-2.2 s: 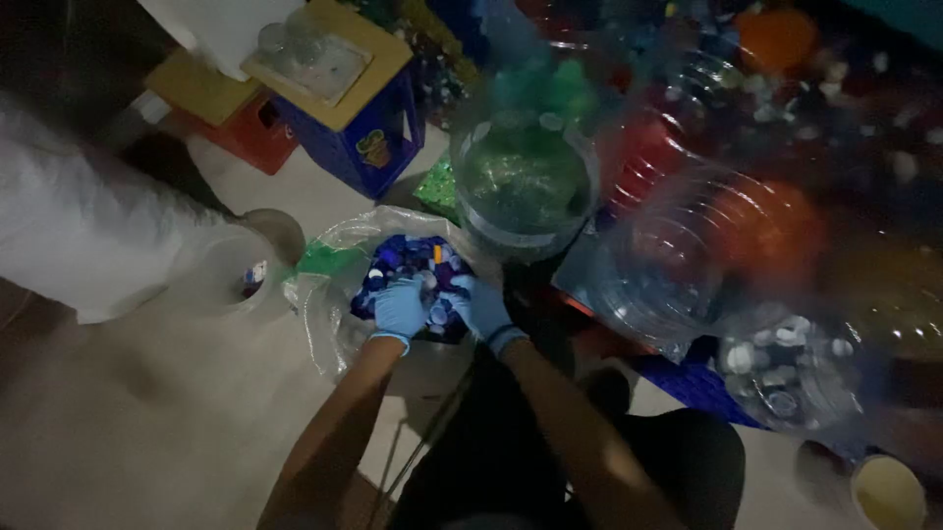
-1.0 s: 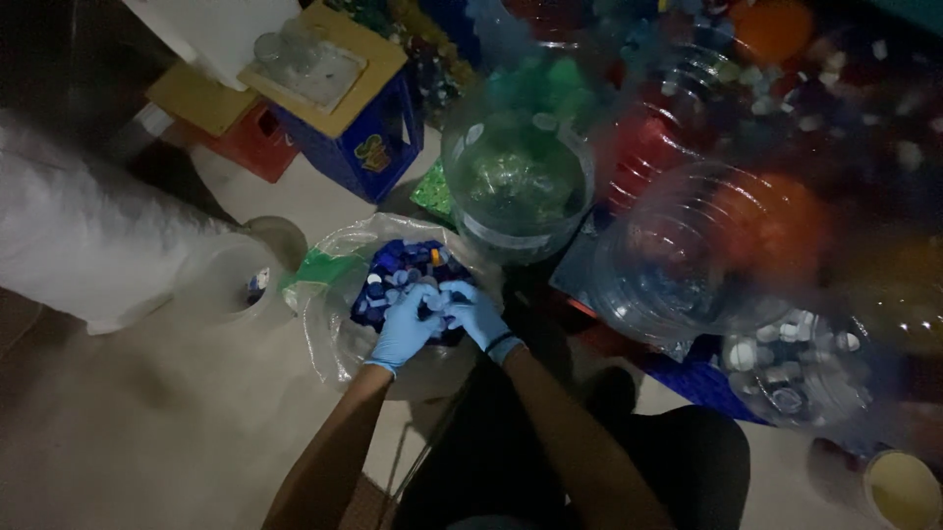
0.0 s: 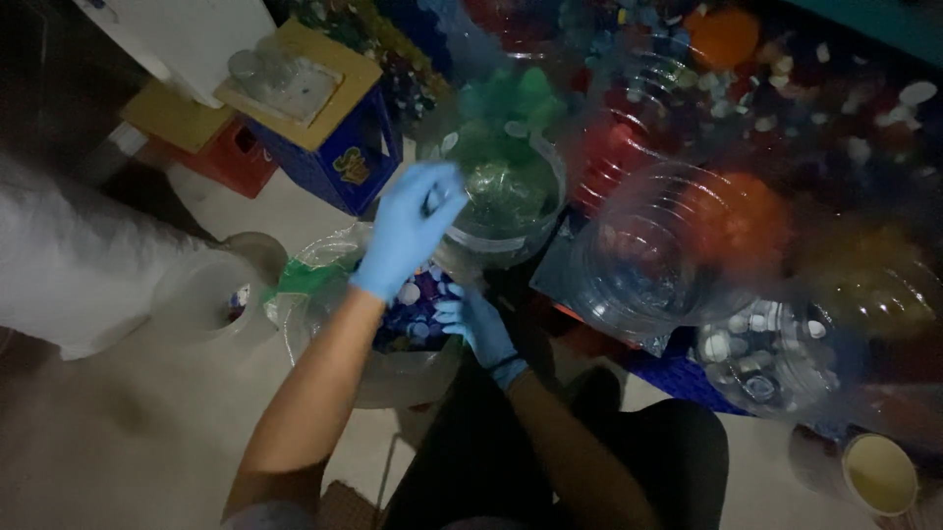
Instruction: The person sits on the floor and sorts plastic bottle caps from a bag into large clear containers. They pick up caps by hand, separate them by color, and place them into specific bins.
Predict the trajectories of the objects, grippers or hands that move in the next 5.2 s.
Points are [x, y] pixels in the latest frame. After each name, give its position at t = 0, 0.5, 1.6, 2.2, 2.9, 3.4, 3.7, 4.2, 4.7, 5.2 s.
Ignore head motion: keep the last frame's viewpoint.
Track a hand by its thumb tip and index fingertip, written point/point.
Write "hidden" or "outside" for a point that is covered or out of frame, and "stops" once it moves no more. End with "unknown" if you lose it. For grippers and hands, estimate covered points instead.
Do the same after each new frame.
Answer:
pale blue bottle cap: [439, 194] hidden [463, 199] stops
dark blue bottle cap: hidden hidden [408, 302] [490, 307] hidden hidden hidden hidden hidden hidden
dark blue bottle cap: hidden hidden hidden hidden hidden hidden hidden [415, 293] [481, 310] [699, 258]
left hand: [465, 198]/[456, 172] [466, 196]/[456, 159] [418, 300]/[417, 291] [475, 306]/[474, 296] [424, 311]/[420, 309] [456, 305]/[456, 288] [451, 306]/[451, 294] [433, 295]/[427, 290] [481, 311]/[479, 302] [424, 286]/[426, 281]
right hand: [465, 291]/[450, 287] [475, 286]/[460, 289] [442, 308]/[443, 298] [497, 318]/[500, 297] [721, 261]/[727, 237] [594, 321]/[592, 310] [558, 348]/[554, 332] [526, 346]/[524, 327] [477, 332]/[486, 290] [671, 265]/[710, 231]

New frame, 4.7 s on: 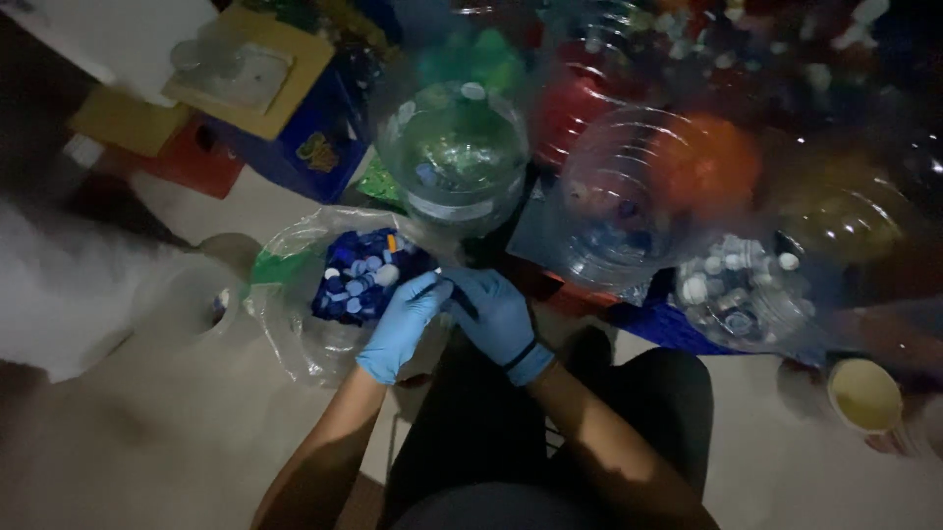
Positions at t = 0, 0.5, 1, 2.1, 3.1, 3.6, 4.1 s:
dark blue bottle cap: [446, 284] [651, 203] hidden hidden hidden hidden hidden
dark blue bottle cap: hidden hidden hidden [383, 281] [495, 244] hidden hidden
left hand: [447, 285]/[446, 277] [392, 268]/[393, 264] [428, 293]/[425, 288] [402, 287]/[395, 276] [369, 297]/[376, 280] [375, 298]/[367, 301] [379, 306]/[378, 305]
right hand: [443, 306]/[448, 263] [626, 214]/[658, 174] [595, 264]/[603, 244] [462, 305]/[466, 285] [486, 254]/[496, 229] [651, 209]/[677, 168] [588, 252]/[597, 225]

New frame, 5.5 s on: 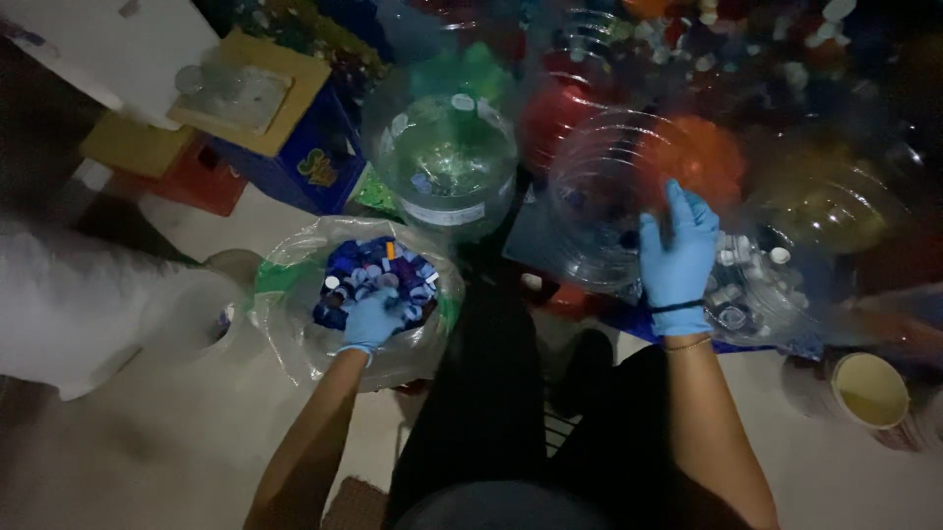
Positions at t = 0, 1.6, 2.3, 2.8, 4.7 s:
light blue bottle caps: hidden hidden [366, 297] [377, 302] [383, 280]
left hand: [404, 318]/[395, 300] [370, 281]/[365, 273] [350, 284]/[345, 290] [360, 281]/[367, 285] [375, 285]/[365, 279]
right hand: [641, 219]/[664, 184] [461, 316]/[459, 288] [360, 311]/[365, 281] [374, 311]/[370, 285] [371, 304]/[367, 285]

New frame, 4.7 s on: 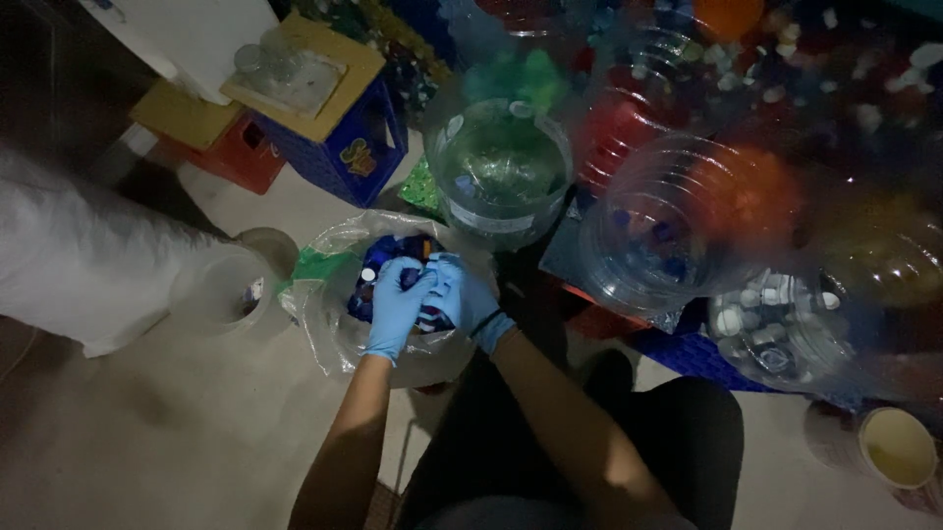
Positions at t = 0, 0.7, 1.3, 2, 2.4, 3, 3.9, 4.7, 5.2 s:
light blue bottle caps: [436, 271] [508, 176] [497, 181] stops
handful of dark blue caps: [410, 278] [405, 272] [424, 261] [450, 268] [540, 259] hidden hidden hidden hidden
dark blue bottle cap: hidden hidden hidden hidden hidden [434, 306] [500, 302] [692, 249] hidden
left hand: [432, 275]/[422, 268] [383, 252]/[401, 245] [409, 244]/[419, 232] [431, 245]/[450, 237] [422, 257]/[426, 228] [442, 310]/[440, 302] [494, 298]/[494, 286] [444, 276]/[443, 270] [411, 282]/[405, 256]
right hand: [423, 294]/[422, 273] [538, 110]/[539, 125] [444, 255]/[445, 214] [448, 264]/[448, 248] [547, 232]/[546, 221] [765, 198]/[767, 195] [532, 316]/[534, 281] [671, 265]/[700, 238] [692, 280]/[715, 254]

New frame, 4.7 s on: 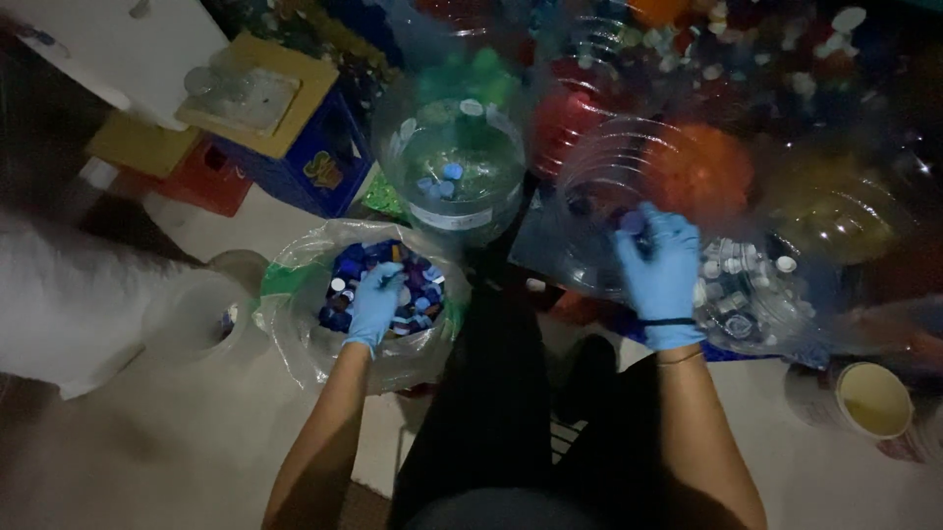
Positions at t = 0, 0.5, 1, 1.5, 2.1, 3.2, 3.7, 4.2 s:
large royal blue cap: hidden hidden hidden hidden hidden [385, 284] [414, 272] [518, 226]
left hand: [407, 276]/[406, 271] [377, 286]/[370, 261] [356, 287]/[336, 259] [370, 283]/[362, 278] [396, 293]/[384, 284] [380, 272]/[369, 268] [384, 278]/[386, 260] [382, 287]/[381, 277]
right hand: [615, 241]/[638, 213] [631, 253]/[649, 226] [570, 289]/[575, 275] [511, 310]/[515, 285] [489, 314]/[493, 289] [397, 306]/[405, 268] [416, 266]/[413, 257] [501, 231]/[511, 209]

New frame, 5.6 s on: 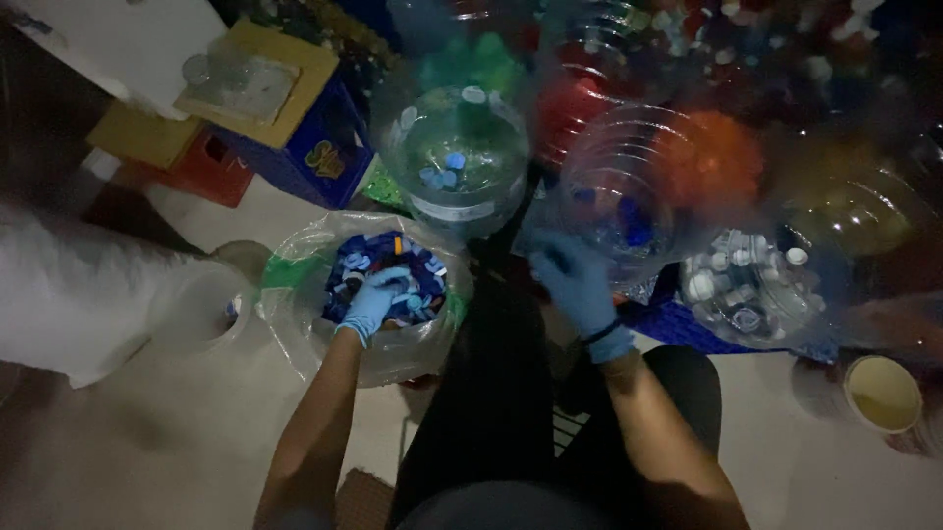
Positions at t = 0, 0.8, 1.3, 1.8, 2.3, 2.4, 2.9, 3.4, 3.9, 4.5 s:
small dark bottle cap: [398, 283] [472, 273] [529, 246] hidden hidden hidden hidden hidden hidden hidden
left hand: [408, 286]/[412, 269] [447, 267]/[456, 262] [425, 265]/[432, 255] [442, 272]/[444, 257] [391, 286]/[395, 283] [389, 291]/[390, 289] [397, 289]/[403, 287] [383, 295]/[376, 274] [398, 298]/[392, 292] [404, 293]/[393, 300]
right hand: [542, 258]/[539, 237] [481, 285]/[477, 266] [532, 258]/[541, 241] [444, 295]/[465, 288] [393, 304]/[400, 293] [389, 303]/[400, 294] [410, 303]/[412, 297] [422, 310]/[420, 300] stops

